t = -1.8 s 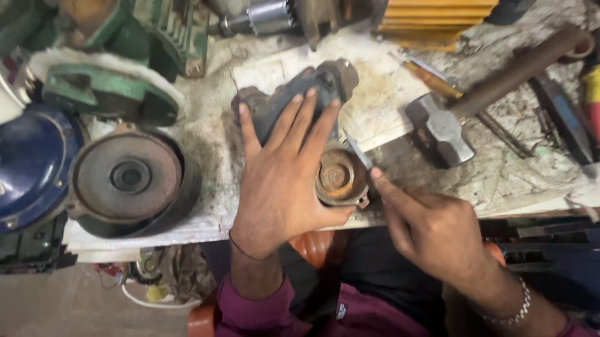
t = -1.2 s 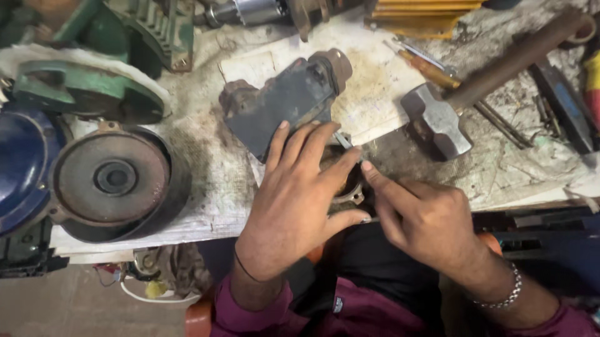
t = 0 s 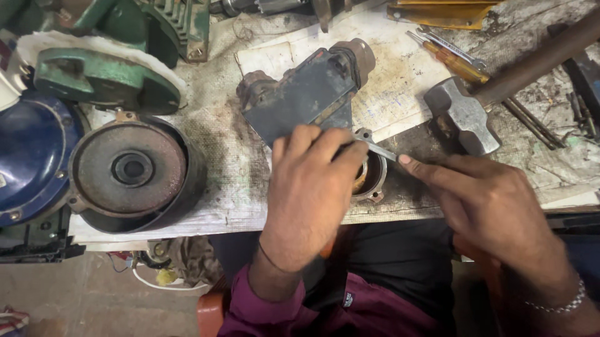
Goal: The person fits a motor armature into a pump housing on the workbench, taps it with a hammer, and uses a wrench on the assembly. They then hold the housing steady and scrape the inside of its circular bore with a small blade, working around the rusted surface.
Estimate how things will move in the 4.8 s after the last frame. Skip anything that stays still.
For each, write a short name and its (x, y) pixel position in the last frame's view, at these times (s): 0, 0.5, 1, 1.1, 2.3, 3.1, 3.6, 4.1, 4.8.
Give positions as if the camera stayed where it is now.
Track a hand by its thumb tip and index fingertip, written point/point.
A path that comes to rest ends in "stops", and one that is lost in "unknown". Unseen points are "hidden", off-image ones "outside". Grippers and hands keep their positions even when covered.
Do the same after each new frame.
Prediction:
dark rusty pump housing: (309, 108) (316, 113) (313, 113) (312, 113) (321, 111) (320, 99) (318, 97) (310, 95) (357, 100)
sledge hammer with brown handle: (497, 89) (497, 89) (497, 89) (497, 89) (497, 86) (434, 117) (426, 116) (422, 127) (431, 137)
small flat file blade: (384, 153) (376, 165) (369, 157) (370, 154) (460, 113) (420, 156) (431, 124) (444, 102) (454, 106)
left hand: (363, 173)/(366, 148) (384, 212)/(346, 92) (372, 202)/(350, 90) (372, 204)/(347, 89) (356, 195)/(348, 63) (360, 178)/(326, 29) (358, 174)/(325, 66) (363, 198)/(362, 154) (355, 197)/(354, 179)
right hand: (430, 188)/(410, 166) (433, 194)/(404, 173) (422, 179)/(387, 158) (425, 180)/(387, 161) (442, 146)/(480, 96) (390, 191)/(393, 145) (430, 138)/(441, 113) (439, 134)/(462, 101) (446, 148)/(476, 116)

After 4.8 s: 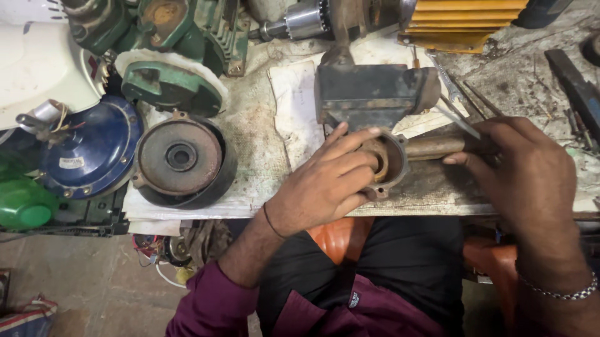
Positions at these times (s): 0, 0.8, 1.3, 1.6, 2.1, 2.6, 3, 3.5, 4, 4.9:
sledge hammer with brown handle: (436, 147) (455, 144) stops
small flat file blade: (459, 122) (589, 100) (588, 90) outside (428, 57) (463, 72) (462, 75) (466, 75) (498, 94) (485, 94)
large dark flat file: (576, 92) (576, 92) (572, 87) (583, 58) hidden hidden hidden hidden hidden hidden
left hand: (366, 199)/(365, 182) (365, 195)/(376, 165) (373, 184)/(375, 172) (370, 178)/(375, 172) (362, 181)/(371, 172) (364, 180)/(372, 174) (360, 180)/(370, 173) (362, 182)/(371, 172) (391, 191)/(369, 166) (389, 192)/(374, 167)
right hand: (452, 160)/(480, 131) (584, 125)/(591, 117) (566, 100)/(592, 99) (560, 83)/(574, 109) (439, 84)/(437, 65) (464, 99)/(471, 61) (450, 102)/(447, 82) (456, 109)/(462, 81) (486, 122)/(488, 101) (478, 123)/(495, 95)

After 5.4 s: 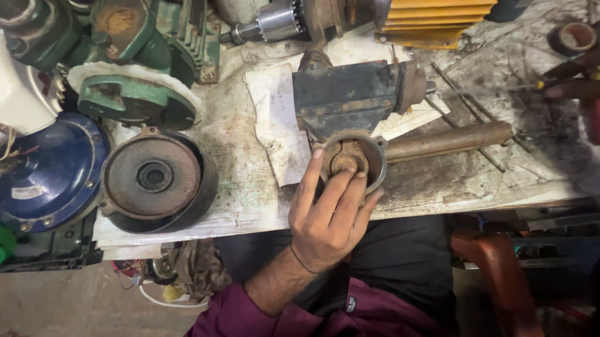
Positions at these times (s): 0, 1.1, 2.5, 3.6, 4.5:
small flat file blade: hidden (418, 65) (389, 144) (378, 192) (366, 170)
left hand: (374, 193)/(361, 173) (371, 198)/(359, 175) (374, 212)/(317, 130) (380, 229)/(364, 152) (375, 235)/(360, 125)
right hand: (521, 99)/(524, 85) (423, 91)/(417, 74) (452, 176)/(425, 145) (435, 206)/(400, 184) (424, 202)/(392, 182)

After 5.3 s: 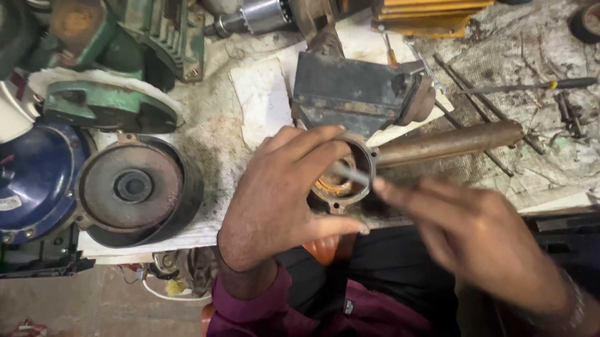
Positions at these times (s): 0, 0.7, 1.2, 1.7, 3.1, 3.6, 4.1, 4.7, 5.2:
small flat file blade: (356, 175) (362, 149) (368, 166) (380, 173) (379, 181) (382, 188) (383, 177) (376, 151) (384, 160)
left hand: (358, 233)/(346, 145) (356, 226)/(355, 149) (356, 233)/(355, 153) (380, 246)/(356, 169) (441, 270)/(356, 153) (415, 293)/(348, 172) (429, 282)/(351, 172) (431, 255)/(348, 171) (438, 258)/(357, 166)
right hand: (413, 206)/(379, 181) (425, 193)/(390, 169) (429, 204)/(400, 184) (423, 198)/(388, 174) (432, 195)/(398, 180) (435, 198)/(398, 178) (439, 178)/(399, 171) (433, 171)/(403, 160) (435, 180)/(409, 165)

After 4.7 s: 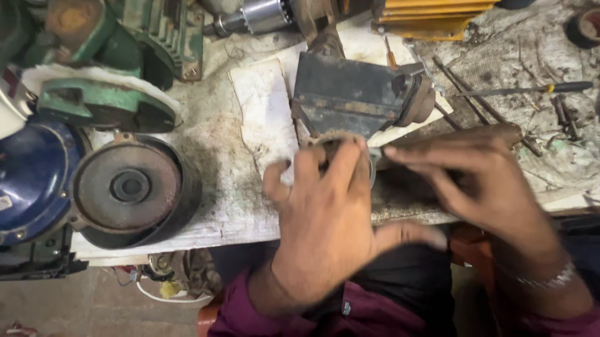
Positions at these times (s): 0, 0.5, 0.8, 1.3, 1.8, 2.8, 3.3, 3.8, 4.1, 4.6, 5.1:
small flat file blade: (375, 153) (383, 161) (381, 155) (380, 158) (375, 158) (370, 172) (373, 188) (372, 187) (373, 187) (367, 165) (368, 165)
left hand: (430, 257)/(347, 172) (438, 259)/(356, 168) (436, 251)/(356, 158) (426, 249)/(354, 151) (423, 255)/(350, 162) (395, 260)/(351, 171) (381, 269)/(343, 184) (401, 248)/(362, 158) (390, 257)/(352, 169) (390, 258)/(345, 173) (403, 256)/(345, 167)
right hand: (431, 173)/(402, 161) (433, 182)/(408, 167) (433, 184)/(409, 164) (421, 183)/(397, 163) (420, 192)/(396, 168) (423, 204)/(389, 176) (424, 212)/(393, 185) (421, 210)/(386, 182) (426, 210)/(387, 181) (428, 202)/(389, 174) (422, 198)/(389, 172)

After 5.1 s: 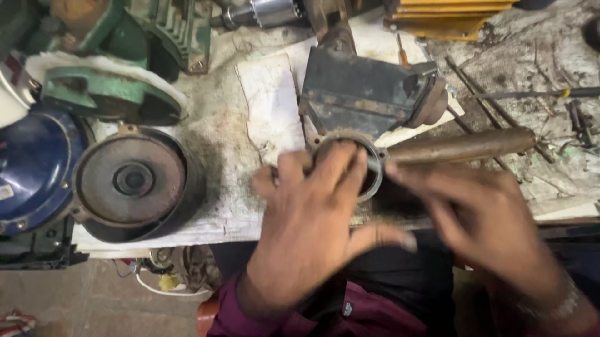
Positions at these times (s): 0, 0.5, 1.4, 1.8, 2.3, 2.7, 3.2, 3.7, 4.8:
small flat file blade: (375, 165) (384, 185) (387, 175) (384, 175) (381, 174) (382, 177) (398, 178) (377, 164) (387, 158)
left hand: (409, 259)/(352, 166) (421, 268)/(360, 167) (398, 256)/(355, 164) (394, 261)/(349, 167) (387, 263)/(347, 175) (385, 265)/(346, 181) (407, 258)/(360, 168) (409, 255)/(353, 162) (422, 249)/(365, 162)
right hand: (429, 201)/(397, 173) (435, 206)/(399, 176) (424, 188)/(413, 172) (422, 195)/(415, 172) (418, 199)/(413, 177) (428, 208)/(420, 187) (434, 202)/(406, 174) (431, 195)/(401, 172) (429, 208)/(418, 174)

